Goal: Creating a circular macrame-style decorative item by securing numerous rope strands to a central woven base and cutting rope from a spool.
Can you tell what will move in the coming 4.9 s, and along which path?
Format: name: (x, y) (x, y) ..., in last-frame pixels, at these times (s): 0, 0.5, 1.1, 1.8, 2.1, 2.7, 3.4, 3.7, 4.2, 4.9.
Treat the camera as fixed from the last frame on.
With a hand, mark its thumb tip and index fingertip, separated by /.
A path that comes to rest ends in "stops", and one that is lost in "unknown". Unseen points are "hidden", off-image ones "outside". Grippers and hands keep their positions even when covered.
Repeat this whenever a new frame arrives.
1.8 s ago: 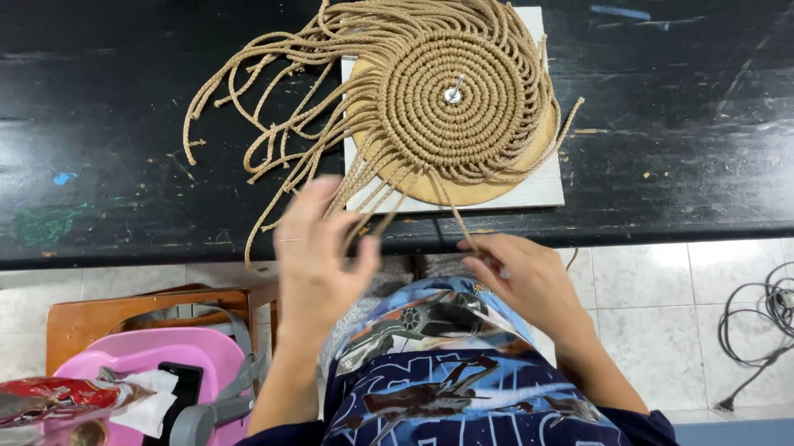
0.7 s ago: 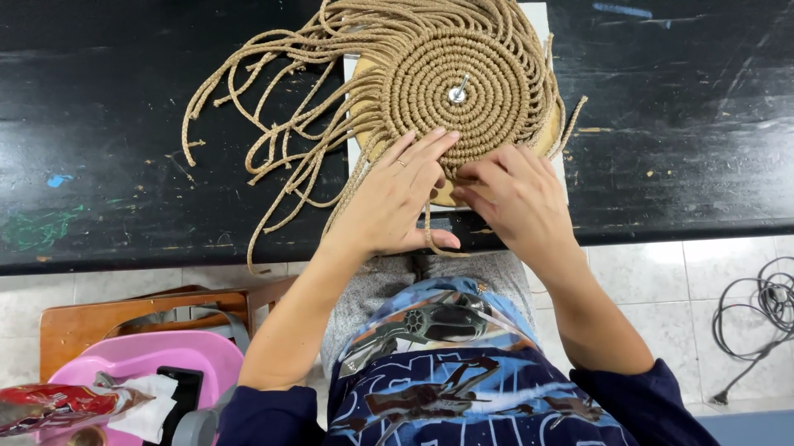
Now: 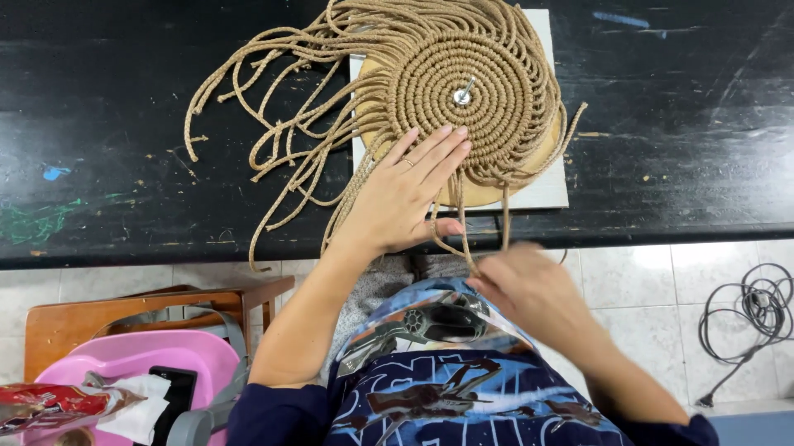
right hand: (472, 283)/(483, 279) (488, 196)/(491, 180) (479, 191)/(499, 190) (503, 319)/(505, 306) (512, 182)/(520, 159) (518, 209)/(537, 205) (522, 185)/(541, 147) (512, 167)/(535, 162) (535, 292)/(546, 298) (521, 154)/(540, 119)

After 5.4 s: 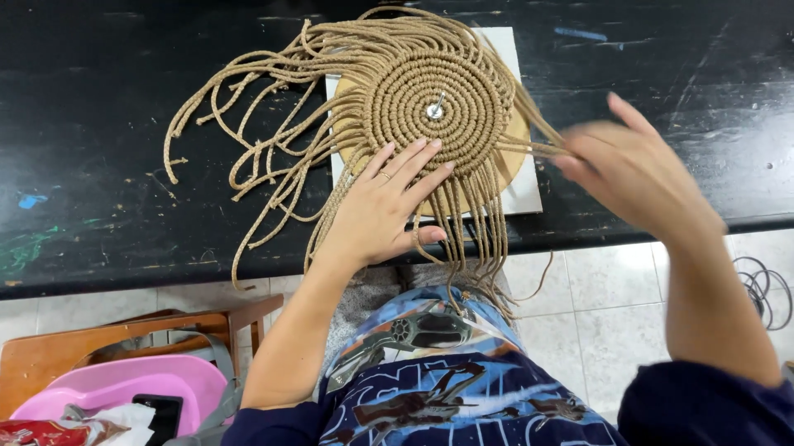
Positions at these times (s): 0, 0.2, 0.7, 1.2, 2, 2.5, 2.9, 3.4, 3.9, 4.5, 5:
left hand: (448, 237)/(452, 163) (447, 237)/(453, 163) (449, 237)/(452, 163) (449, 238)/(450, 162) (452, 249)/(424, 140) (483, 283)/(409, 195) (413, 201)/(388, 144) (419, 187)/(404, 119) (413, 188)/(411, 102) (420, 281)/(416, 234) (418, 245)/(437, 218)
right hand: (560, 164)/(565, 165) (573, 240)/(574, 264) (549, 209)/(545, 206) (511, 131)/(515, 114) (532, 311)/(522, 306) (440, 229)/(434, 175) (431, 218)/(441, 206) (436, 206)/(443, 212) (457, 202)/(446, 190) (448, 239)/(461, 231) (461, 227)/(449, 214)

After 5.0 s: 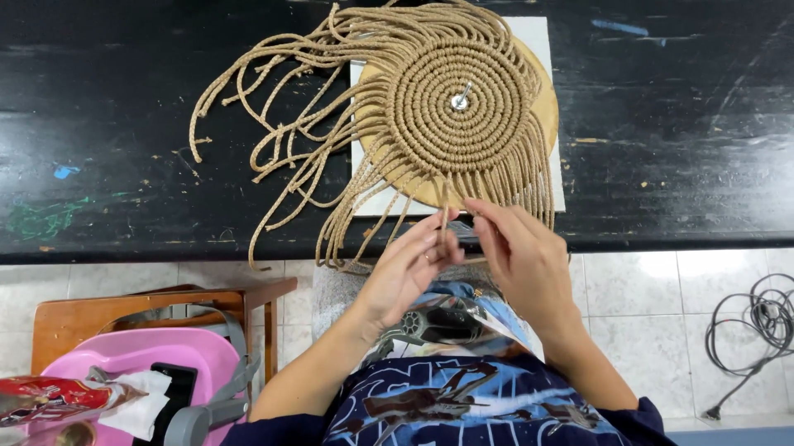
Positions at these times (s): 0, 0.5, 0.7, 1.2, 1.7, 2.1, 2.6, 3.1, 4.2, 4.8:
left hand: (433, 237)/(454, 212) (417, 106)/(417, 94) (472, 210)/(454, 187) (439, 200)/(433, 195) (388, 267)/(364, 268) (418, 204)/(431, 188) (440, 184)/(435, 176) (419, 184)/(419, 184) (461, 184)/(459, 167) (453, 192)/(443, 191)
right hand: (478, 222)/(467, 208) (468, 212)/(459, 208) (476, 196)/(479, 184) (459, 211)/(461, 206) (466, 203)/(467, 207) (474, 198)/(472, 180) (469, 189)/(468, 175) (452, 174)/(455, 168) (463, 179)/(466, 169) (461, 183)/(464, 185)

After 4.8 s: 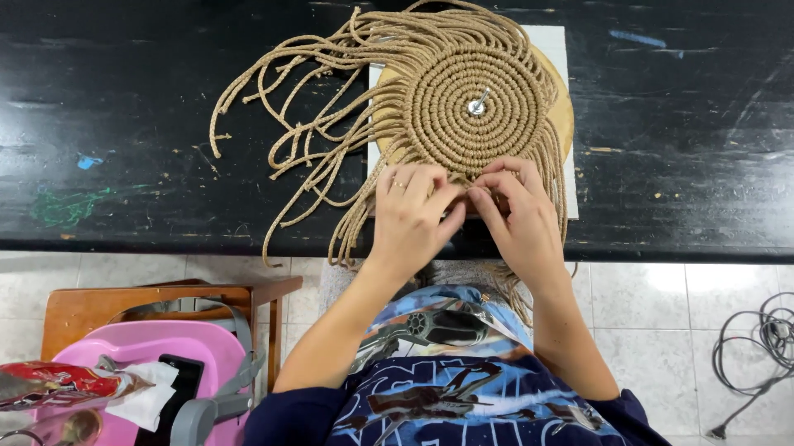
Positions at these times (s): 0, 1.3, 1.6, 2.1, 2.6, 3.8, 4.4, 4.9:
left hand: (467, 196)/(457, 195) (449, 185)/(439, 184) (422, 191)/(414, 192) (450, 178)/(437, 179) (447, 178)/(434, 182) (453, 197)/(447, 186) (481, 236)/(454, 164) (454, 236)/(455, 204)
right hand: (476, 187)/(478, 189) (462, 182)/(468, 177) (466, 179)/(474, 182) (466, 180)/(471, 177) (469, 178)/(477, 176) (480, 200)/(497, 192) (489, 194)/(501, 191) outside

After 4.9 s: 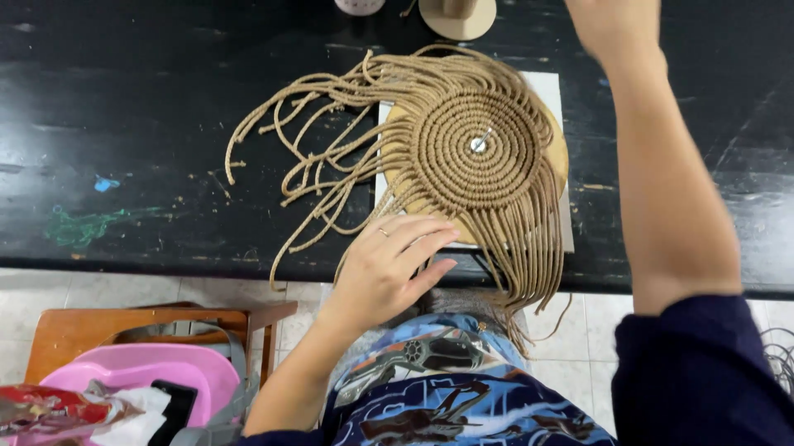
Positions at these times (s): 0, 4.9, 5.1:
spool of tan rope: (458, 9) outside outside
length of tan rope: hidden (360, 40) (447, 39)
left hand: (459, 264)/(460, 234) (302, 69)/(305, 58) (434, 51)/(440, 36)
right hand: (561, 37)/(567, 27) outside (437, 68)/(431, 23)

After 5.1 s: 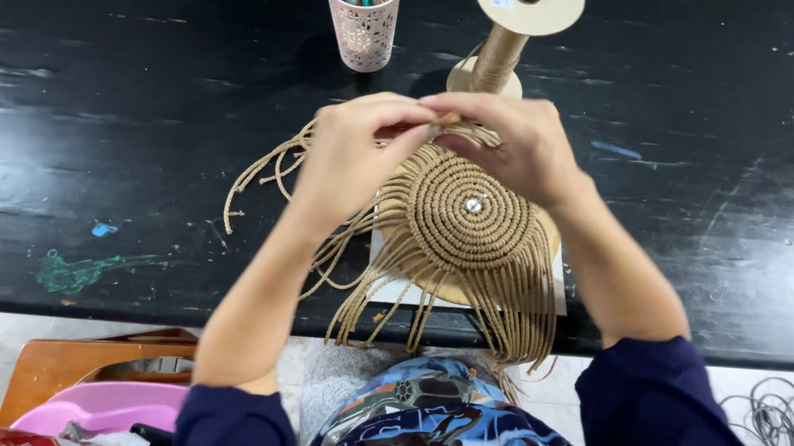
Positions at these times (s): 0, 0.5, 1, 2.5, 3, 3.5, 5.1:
length of tan rope: (447, 120) (522, 51) (530, 59) (640, 47) (643, 67) (569, 152) (504, 153)
left hand: (433, 133)/(440, 118) (505, 55)/(515, 38) (528, 81)/(539, 63) (486, 66)/(489, 67) (487, 69)/(483, 80) (492, 86)/(488, 67) (463, 91)/(479, 61)
right hand: (436, 143)/(432, 105) (536, 61)/(529, 46) (533, 63)/(528, 61) outside unknown

